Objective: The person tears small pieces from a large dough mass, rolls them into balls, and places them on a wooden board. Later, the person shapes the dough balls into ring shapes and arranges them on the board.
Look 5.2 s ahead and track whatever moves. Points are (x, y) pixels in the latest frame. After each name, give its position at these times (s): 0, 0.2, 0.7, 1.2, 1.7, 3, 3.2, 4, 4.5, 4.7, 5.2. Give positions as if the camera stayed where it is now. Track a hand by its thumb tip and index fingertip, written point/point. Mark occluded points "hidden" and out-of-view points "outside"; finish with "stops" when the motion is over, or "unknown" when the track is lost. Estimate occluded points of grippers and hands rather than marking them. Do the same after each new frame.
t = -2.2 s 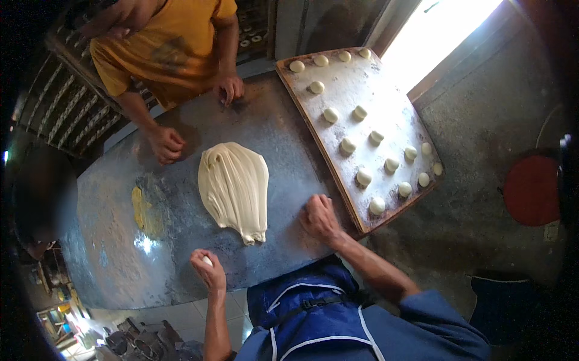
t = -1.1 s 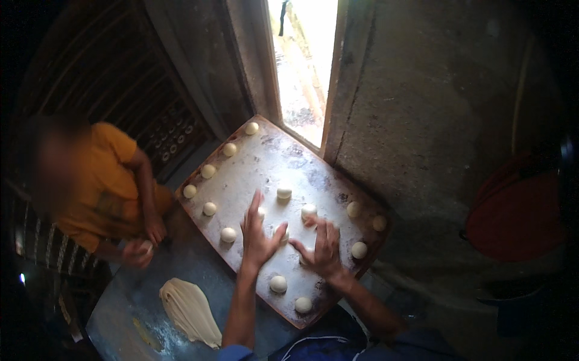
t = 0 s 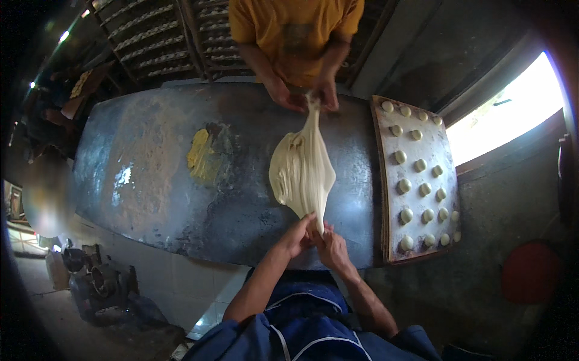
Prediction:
small dough ball: (441, 194) (441, 194) (441, 194) (441, 194) (441, 194) (441, 194) (441, 194) (441, 194) (441, 194) (441, 194) (413, 210)
small dough ball: hidden hidden (314, 257) (237, 218) (267, 234) (254, 228) (229, 230) (445, 179) (449, 174) stops
small dough ball: hidden (322, 274) (263, 228) (332, 235) (324, 239) (329, 239) (348, 233) (428, 222) (453, 194) stops
left hand: (309, 216)/(321, 222) (318, 213)/(323, 217) (320, 263)/(312, 263) (249, 209)/(241, 202) (275, 225)/(266, 222) (259, 223)/(256, 222) (238, 229)/(232, 228) (435, 189)/(453, 168) (437, 210)/(438, 189) (370, 224)/(369, 206) (368, 228)/(365, 210)
right hand: (315, 234)/(318, 238) (319, 282)/(321, 276) (259, 220)/(263, 227) (332, 231)/(336, 213) (309, 239)/(323, 228) (327, 235)/(332, 232) (344, 232)/(349, 228) (425, 222)/(431, 216) (438, 210)/(437, 202) (390, 235)/(382, 221) (409, 211)/(406, 207)

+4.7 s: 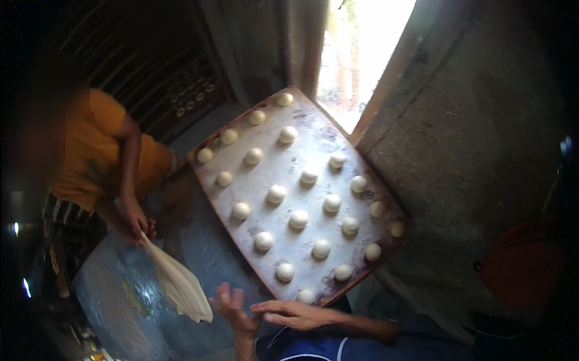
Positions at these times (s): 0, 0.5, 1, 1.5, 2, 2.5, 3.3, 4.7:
small dough ball: (332, 203) (284, 270) (256, 315) (251, 292) (258, 321) (263, 317) (334, 200) (334, 200)
left hand: (251, 302)/(235, 290) (234, 321)/(220, 309) (229, 357)/(223, 355) (199, 302)/(197, 298) (191, 301)/(191, 296) (179, 297)/(170, 292) (173, 310)/(165, 308) (196, 310)/(205, 313)
right hand: (266, 313)/(258, 296) (278, 275)/(277, 267) (254, 312)/(254, 302) (245, 286)/(245, 281) (252, 323)/(254, 317) (259, 316)/(260, 315) (322, 210)/(350, 183) (191, 354)/(180, 339)

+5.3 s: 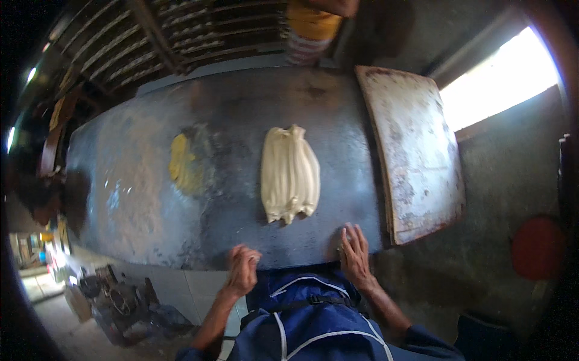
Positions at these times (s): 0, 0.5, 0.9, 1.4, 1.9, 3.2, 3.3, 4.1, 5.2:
small dough ball: (246, 259) (236, 224) (230, 216) (255, 241) (223, 229) (413, 195) stops
small dough ball: (343, 245) (349, 222) (338, 209) (333, 239) (341, 213) (415, 223) stops
small dough ball: hidden hidden hidden hidden hidden hidden hidden (318, 250) (317, 211)
left hand: (258, 262)/(257, 255) (240, 218)/(233, 215) (237, 206)/(228, 204) (261, 232)/(253, 233) (233, 231)/(227, 232) (298, 253)/(294, 245) (293, 246)/(290, 240) (310, 204)/(315, 211) (257, 213)/(244, 208)
right hand: (338, 244)/(341, 225) (344, 217)/(356, 212) (328, 205)/(341, 197) (328, 237)/(337, 228) (340, 214)/(347, 210) (303, 206)/(303, 185) (300, 208)/(299, 187) (312, 256)/(320, 260) (307, 218)/(321, 206)

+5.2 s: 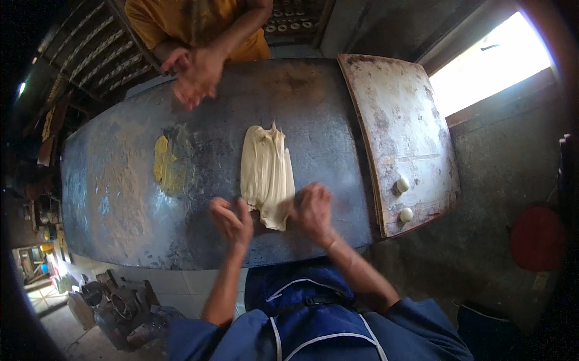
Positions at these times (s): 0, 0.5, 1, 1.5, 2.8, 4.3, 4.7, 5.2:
large dough mass: (267, 175) (267, 175) (267, 175) (267, 175) (267, 175) (275, 177) (276, 184) (276, 184)
small dough ball: (233, 217) (243, 242) (221, 218) (220, 238) (425, 185) stops
small dough ball: (303, 206) (321, 236) (321, 200) (342, 223) (428, 209) stops
small dough ball: hidden hidden hidden hidden hidden (283, 243) (258, 236) (226, 227)
small dough ball: hidden hidden hidden hidden hidden (283, 302) (231, 222) (333, 226)
left hand: (242, 211)/(228, 206) (243, 231)/(234, 231) (232, 216)/(224, 215) (229, 241)/(219, 229) (407, 209)/(426, 178) (279, 210)/(284, 216) (280, 240)/(276, 239) (236, 221)/(226, 214)
right hand: (293, 213)/(307, 200) (315, 231)/(321, 220) (313, 207)/(322, 199) (333, 218)/(339, 213) (422, 224)/(446, 212) (278, 304)/(276, 301) (229, 226)/(226, 219) (331, 215)/(333, 197)

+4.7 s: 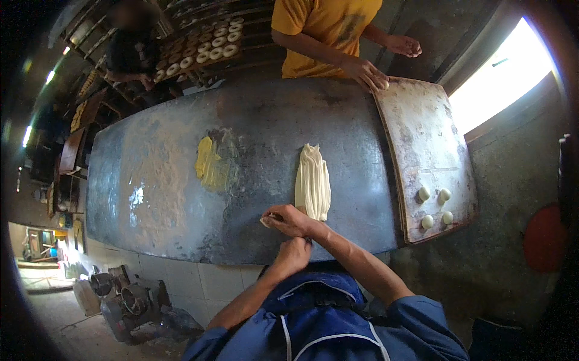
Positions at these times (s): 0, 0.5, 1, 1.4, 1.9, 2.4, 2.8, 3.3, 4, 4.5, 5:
small dough ball: (290, 238) (261, 227) (271, 217) (280, 233) (258, 232) (259, 239) (286, 248) (274, 245) (260, 217) (251, 247) (284, 232)
small dough ball: (267, 221) (360, 231) (346, 214) (339, 228) (368, 222) (352, 235) (340, 242) (321, 274) (351, 209) (368, 232) (364, 236)
left hand: (311, 241)/(307, 241) (271, 222)/(262, 214) (280, 216)/(271, 213) (288, 229)/(279, 226) (270, 224)/(263, 222) (267, 233)/(259, 228) (290, 246)/(289, 238) (281, 242)/(277, 236) (270, 216)/(263, 215) (259, 236)/(254, 234) (293, 245)/(301, 234)
right hand: (265, 224)/(261, 219) (358, 220)/(360, 203) (333, 216)/(348, 206) (333, 227)/(344, 217) (357, 217)/(365, 210) (351, 228)/(358, 225) (339, 235)/(336, 234) (319, 269)/(315, 261) (342, 217)/(354, 208) (357, 227)/(364, 223) (363, 241)/(366, 234)

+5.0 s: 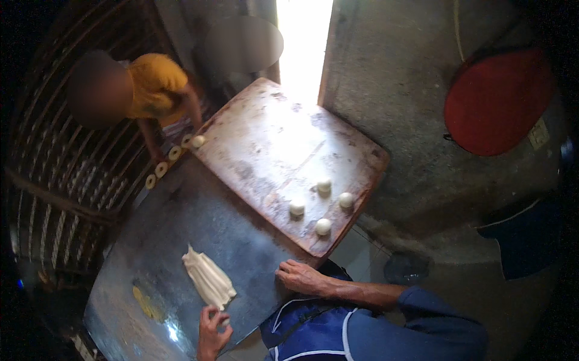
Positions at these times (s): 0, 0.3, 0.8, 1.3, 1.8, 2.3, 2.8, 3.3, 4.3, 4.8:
large dough mass: (209, 278) (209, 278) (209, 278) (207, 281) (215, 280) (197, 295) stops
small dough ball: (217, 320) (337, 165) (345, 163) stops
small dough ball: (286, 275) (368, 196) (364, 179) stops
small dough ball: hidden hidden hidden hidden hidden hidden (253, 344) (218, 321) (209, 322) (213, 336)
small dough ball: hidden hidden hidden hidden hidden (247, 329) (221, 320) (265, 295) (252, 276) (279, 275)
left hand: (230, 326)/(227, 315) (335, 179)/(331, 148) (292, 280)/(282, 269) (223, 299)/(213, 295) (245, 297)/(257, 303) (240, 286)/(249, 286) (255, 349)/(252, 342) (221, 315)/(212, 319) (212, 318)/(207, 320) (218, 334)/(208, 332)
right hand: (285, 283)/(282, 275) (355, 204)/(375, 181) (305, 274)/(300, 254) (244, 297)/(245, 299) (258, 298)/(261, 291) (233, 329)/(237, 326) (218, 329)/(221, 323) (261, 299)/(257, 283) (255, 280)/(254, 271) (276, 278)/(274, 273)

